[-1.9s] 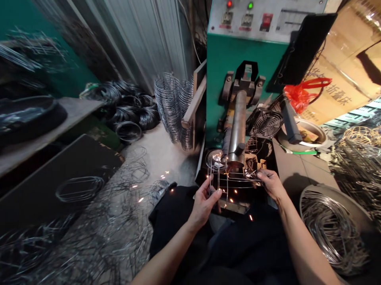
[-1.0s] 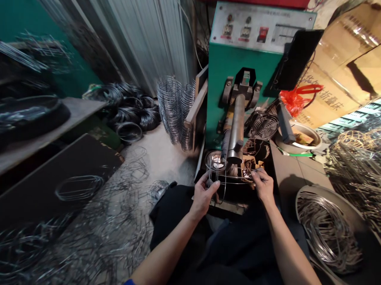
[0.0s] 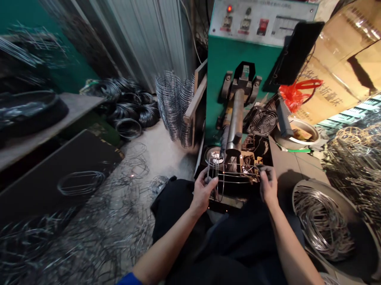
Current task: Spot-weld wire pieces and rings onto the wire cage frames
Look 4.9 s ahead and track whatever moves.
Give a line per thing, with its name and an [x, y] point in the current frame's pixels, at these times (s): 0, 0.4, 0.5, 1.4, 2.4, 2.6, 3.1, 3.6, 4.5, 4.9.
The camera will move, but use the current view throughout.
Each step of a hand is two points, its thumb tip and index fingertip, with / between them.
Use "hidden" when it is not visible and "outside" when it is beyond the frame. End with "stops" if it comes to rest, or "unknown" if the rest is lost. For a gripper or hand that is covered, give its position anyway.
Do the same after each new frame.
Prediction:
wire cage frame: [231, 173] [231, 231] [230, 233] [228, 223] [227, 219] [228, 220] [228, 220] [228, 221] [229, 216] [229, 217]
left hand: [218, 175]/[213, 167] [201, 210]/[201, 205] [212, 201]/[212, 190] [215, 173]/[218, 176] [213, 169]/[214, 172] [212, 169]/[214, 173] stops
right hand: [261, 172]/[259, 172] [246, 199]/[245, 204] [236, 198]/[236, 199] [237, 176]/[235, 175] [236, 170]/[234, 172] [236, 169]/[233, 170] [235, 170]/[233, 171] [236, 170]/[233, 170] [236, 171]/[240, 180] [246, 178]/[246, 187]

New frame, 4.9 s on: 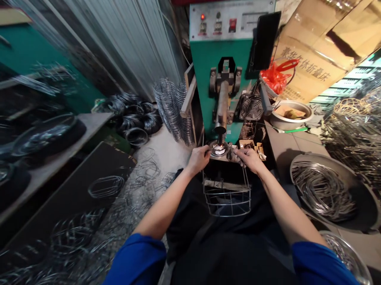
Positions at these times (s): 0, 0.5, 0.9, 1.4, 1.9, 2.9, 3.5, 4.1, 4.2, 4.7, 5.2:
wire cage frame: [227, 184] [234, 185] [234, 182] [229, 173] [225, 168] [211, 156] [210, 153] [210, 149] [210, 150] [218, 164] [222, 177]
small metal wire piece: hidden hidden hidden [346, 257] [241, 162] [221, 147] [220, 145] [222, 143] [223, 143] hidden hidden
left hand: [211, 151]/[211, 155] [215, 192]/[221, 193] [225, 194]/[215, 187] [225, 193]/[214, 186] [218, 190]/[208, 185] [208, 176]/[199, 173] [207, 173]/[198, 170] [205, 167]/[197, 162] [205, 167]/[196, 160] [203, 173]/[193, 163] [182, 172]/[197, 170]
right hand: [234, 149]/[238, 159] [252, 163]/[249, 167] [326, 237]/[328, 241] [342, 252]/[342, 253] [245, 166]/[240, 165] [224, 153]/[219, 152] [223, 150]/[217, 149] [226, 144]/[225, 145] [229, 145]/[228, 145] [243, 167]/[243, 171] [230, 179]/[226, 175]

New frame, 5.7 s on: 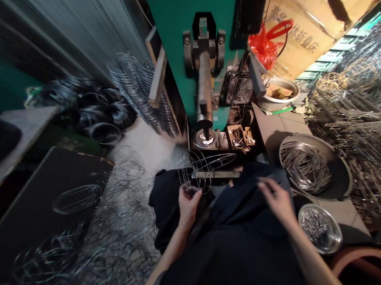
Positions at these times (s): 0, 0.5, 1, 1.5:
wire cage frame: [205, 168] [215, 168] [209, 166] [205, 161]
small metal wire piece: hidden [307, 219] [273, 162] [216, 152]
left hand: [201, 189]/[192, 184] [208, 186]/[196, 177] [204, 182]/[192, 185] [201, 181]/[190, 183]
right hand: [262, 185]/[259, 180] [302, 215]/[312, 223] [277, 167]/[274, 162] [220, 159]/[213, 156]

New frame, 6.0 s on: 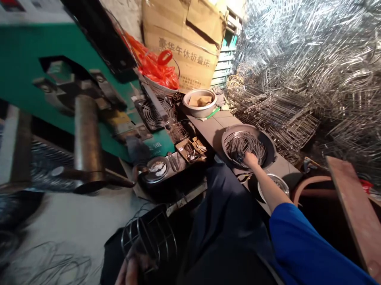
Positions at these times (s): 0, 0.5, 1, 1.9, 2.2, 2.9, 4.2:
wire cage frame: hidden [166, 233] [161, 217] [149, 211] [148, 206] [142, 196] [138, 188]
curved wire ring piece: hidden [244, 148] [226, 159] [157, 201] [153, 201] [145, 193] [140, 186]
right hand: [245, 157]/[245, 156] [239, 152]/[242, 151] unknown

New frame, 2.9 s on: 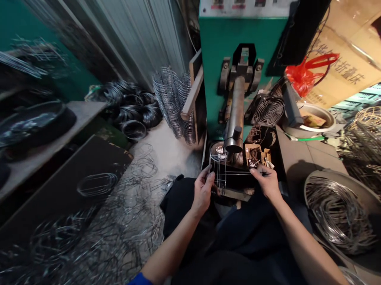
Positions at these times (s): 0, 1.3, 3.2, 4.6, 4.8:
wire cage frame: [230, 171] [230, 163] [237, 171] [234, 181] [234, 179]
curved wire ring piece: [233, 171] [232, 163] hidden hidden hidden
curved wire ring piece: hidden hidden [355, 212] [239, 186] [238, 185]
left hand: [214, 173]/[213, 166] [216, 162]/[215, 156] [222, 174]/[217, 173] [213, 184]/[212, 177] [212, 182]/[211, 175]
right hand: [251, 169]/[263, 179] [252, 159]/[264, 169] [361, 213]/[360, 213] [265, 179]/[271, 189] [264, 175]/[269, 185]

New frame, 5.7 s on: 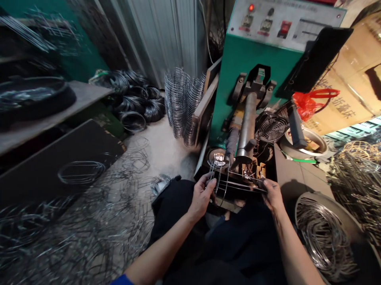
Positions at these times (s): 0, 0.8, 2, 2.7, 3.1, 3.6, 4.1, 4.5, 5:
wire cage frame: [233, 180] [233, 180] [218, 228] [232, 184] [232, 178] [233, 176] [232, 180] [230, 182] [233, 173]
left hand: [216, 180]/[215, 174] [218, 177]/[216, 172] [189, 217]/[196, 196] [222, 196]/[212, 177] [225, 189]/[213, 170] [226, 187]/[215, 170] [224, 187]/[214, 173] [222, 187]/[212, 172] [226, 178]/[216, 165]

